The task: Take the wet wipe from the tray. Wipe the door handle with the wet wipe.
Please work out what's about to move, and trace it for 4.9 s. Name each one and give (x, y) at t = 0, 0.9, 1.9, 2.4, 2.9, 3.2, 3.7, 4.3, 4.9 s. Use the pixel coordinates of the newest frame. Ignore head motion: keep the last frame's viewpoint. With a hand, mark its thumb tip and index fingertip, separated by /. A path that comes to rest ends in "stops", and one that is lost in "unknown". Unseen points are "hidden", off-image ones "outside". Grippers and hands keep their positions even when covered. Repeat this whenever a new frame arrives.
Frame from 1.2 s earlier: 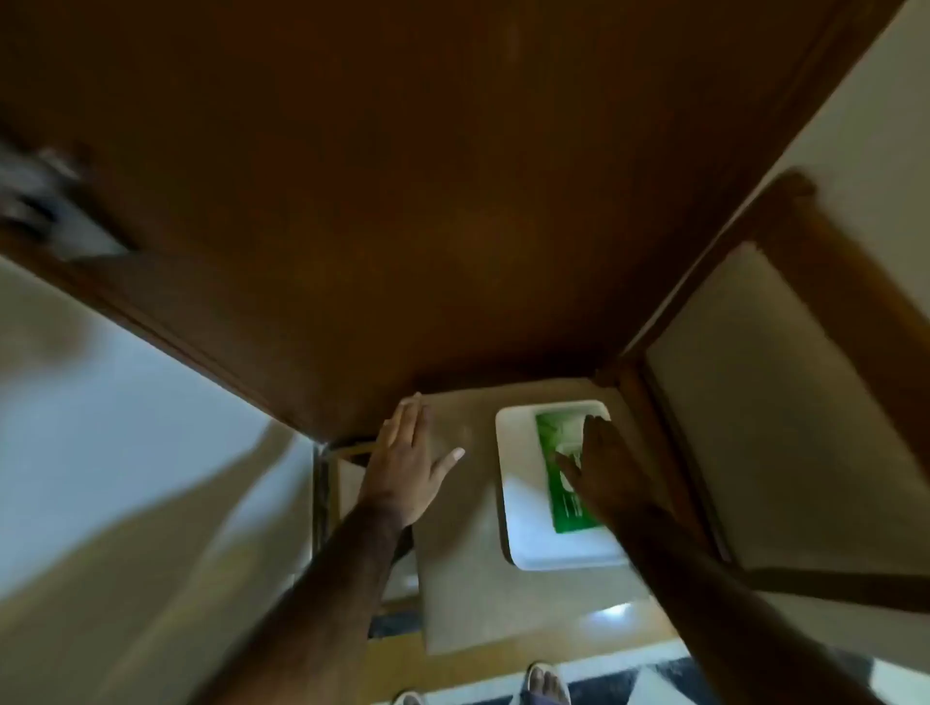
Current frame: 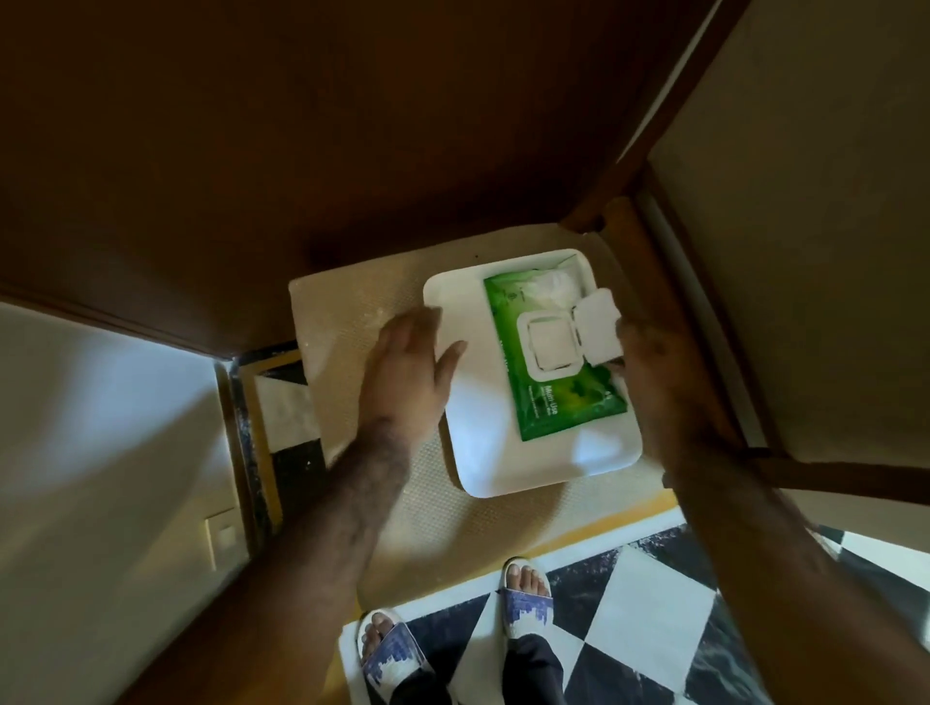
left hand: (458, 343)/(432, 314) (489, 319)/(473, 309) unknown
right hand: (617, 323)/(605, 351) (555, 345)/(553, 332) unknown

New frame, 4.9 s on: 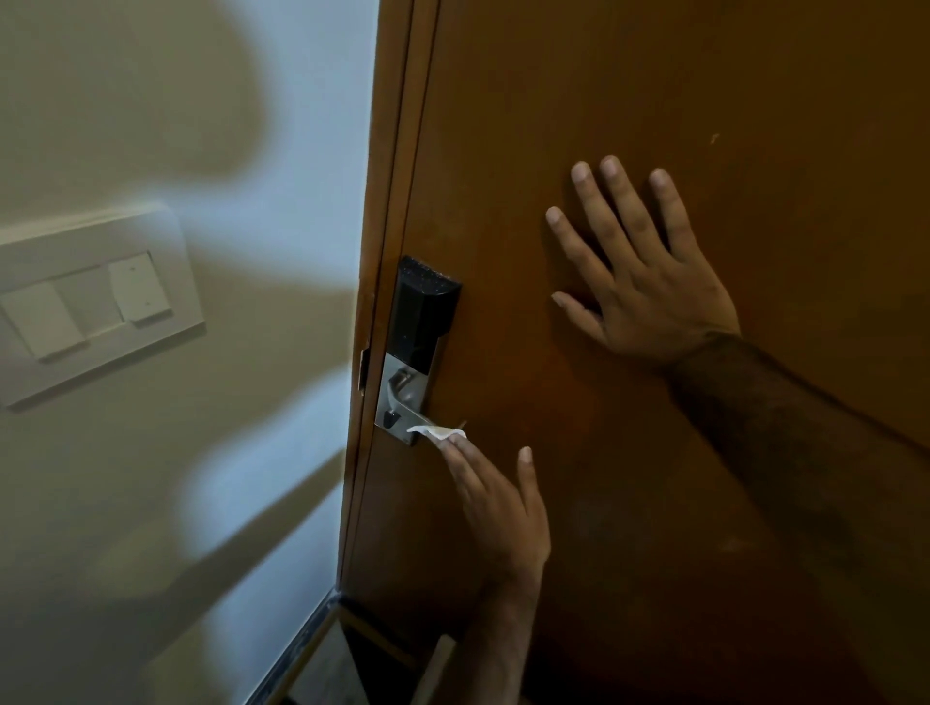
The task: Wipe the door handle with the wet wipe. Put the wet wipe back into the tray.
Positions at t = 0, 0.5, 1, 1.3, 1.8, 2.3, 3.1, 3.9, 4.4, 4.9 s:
white wet wipe: (437, 433) (435, 412) (442, 414) (389, 384) (384, 387) (385, 391) (409, 431) (453, 483) (474, 542) outside
left hand: (524, 448)/(455, 431) (509, 462)/(441, 425) (518, 453)/(447, 426) (461, 397)/(396, 387) (455, 394)/(389, 388) (464, 396)/(394, 390) (403, 420)/(397, 411) (442, 484)/(445, 462) (444, 523)/(467, 519) outside/(504, 688)
right hand: (562, 287)/(563, 193) (561, 287)/(562, 192) (562, 287)/(563, 192) (562, 287)/(563, 193) (560, 288)/(563, 191) (561, 286)/(564, 191) (562, 285)/(566, 191) (465, 464)/(471, 459) (494, 528)/(480, 517) outside

